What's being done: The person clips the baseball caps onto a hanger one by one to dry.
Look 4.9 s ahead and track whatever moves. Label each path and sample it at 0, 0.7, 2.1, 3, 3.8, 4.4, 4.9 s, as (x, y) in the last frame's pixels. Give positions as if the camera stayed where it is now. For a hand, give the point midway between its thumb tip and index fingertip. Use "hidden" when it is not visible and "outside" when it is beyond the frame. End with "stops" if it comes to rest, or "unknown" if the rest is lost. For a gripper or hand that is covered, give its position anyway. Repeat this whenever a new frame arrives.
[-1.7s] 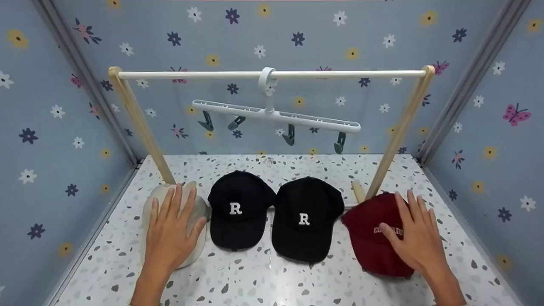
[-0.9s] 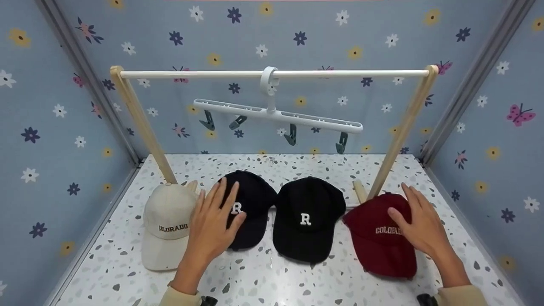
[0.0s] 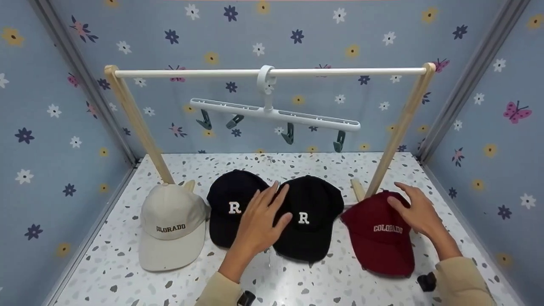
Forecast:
maroon Colorado baseball cap: (380, 233) (380, 233) (377, 230) (363, 224) (345, 224) (333, 219) (330, 209)
left hand: (283, 195) (298, 201) (310, 201) (321, 192) (323, 186) (320, 181) (319, 171)
right hand: (386, 186) (382, 187) (381, 185) (364, 181) (345, 182) (342, 179) (343, 172)

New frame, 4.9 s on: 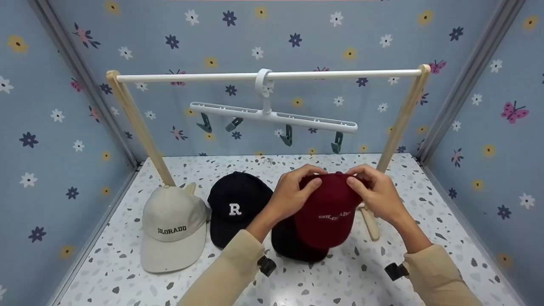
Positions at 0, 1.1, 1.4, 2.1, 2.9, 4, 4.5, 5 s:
maroon Colorado baseball cap: (328, 210) (341, 196) (345, 190) (347, 187) (348, 190) stops
white hanger with green clips: (267, 116) (267, 116) (267, 116) (267, 117) (266, 116) (271, 116) (273, 117) (284, 113)
left hand: (318, 172) (322, 155) (324, 142) (334, 132) (335, 132) (339, 133) (342, 134) (346, 145)
right hand: (341, 173) (349, 159) (351, 156) (353, 152) (353, 155) (356, 153) (358, 149) (361, 156)

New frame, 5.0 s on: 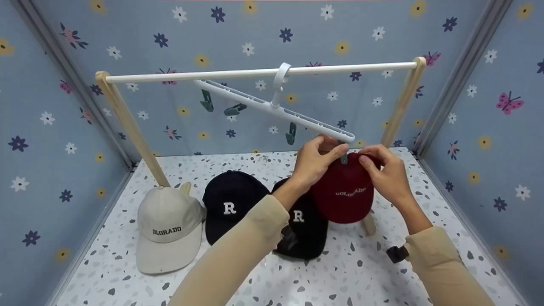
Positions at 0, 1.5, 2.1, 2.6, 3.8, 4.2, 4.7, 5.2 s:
maroon Colorado baseball cap: (343, 188) (339, 193) (330, 185) stops
black R baseball cap: (300, 218) (300, 218) (300, 218) (300, 218) (300, 218) (296, 217) (295, 223) (287, 219)
left hand: (338, 142) (303, 168) (282, 170) (274, 173) (288, 176) (286, 178) (283, 181) (278, 177)
right hand: (354, 151) (366, 158) (338, 182) (322, 189) (316, 197) stops

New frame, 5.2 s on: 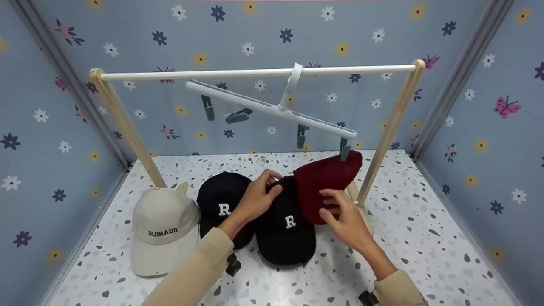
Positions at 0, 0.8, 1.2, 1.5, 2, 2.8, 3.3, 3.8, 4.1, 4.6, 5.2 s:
black R baseball cap: (286, 221) (263, 214) (264, 216) (269, 219) (270, 218) (279, 216) (285, 202) (287, 192) (286, 190) (280, 192) (277, 193)
left hand: (276, 178) (270, 174) (272, 175) (276, 176) (276, 176) (276, 173) (277, 161) (280, 151) (279, 149) (277, 151) (275, 152)
right hand: (314, 196) (308, 194) (302, 188) (295, 177) (293, 176) (296, 173) (297, 161) (299, 150) (299, 141) (291, 127) (289, 127)

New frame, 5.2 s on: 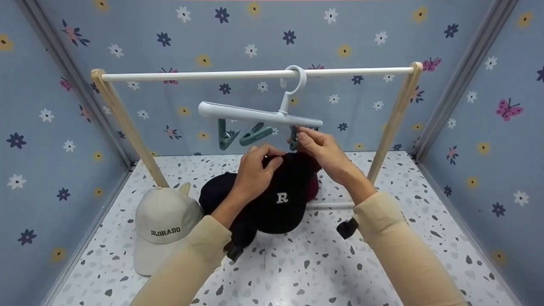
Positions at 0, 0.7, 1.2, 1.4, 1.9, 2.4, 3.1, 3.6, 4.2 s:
black R baseball cap: (280, 193) (282, 193) (284, 191) (287, 191) (288, 191) (288, 190) (286, 189) (286, 188) (286, 184)
left hand: (278, 153) (280, 153) (280, 148) (281, 146) (282, 145) stops

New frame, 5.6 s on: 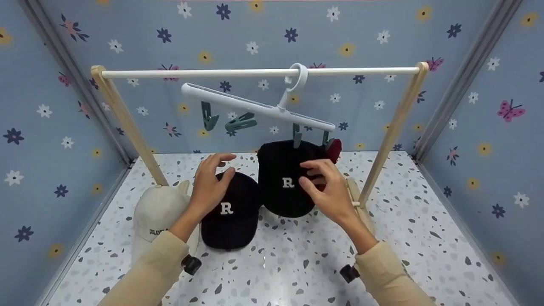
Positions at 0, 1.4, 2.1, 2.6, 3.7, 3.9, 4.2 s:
navy R baseball cap: (230, 210) (230, 211) (230, 214) (230, 214) (225, 215) (226, 217) (221, 218)
left hand: (229, 158) (212, 172) (212, 174) (213, 174) (219, 178) stops
right hand: (294, 169) (274, 197) (273, 196) (272, 195) (264, 190) (260, 189) (254, 185)

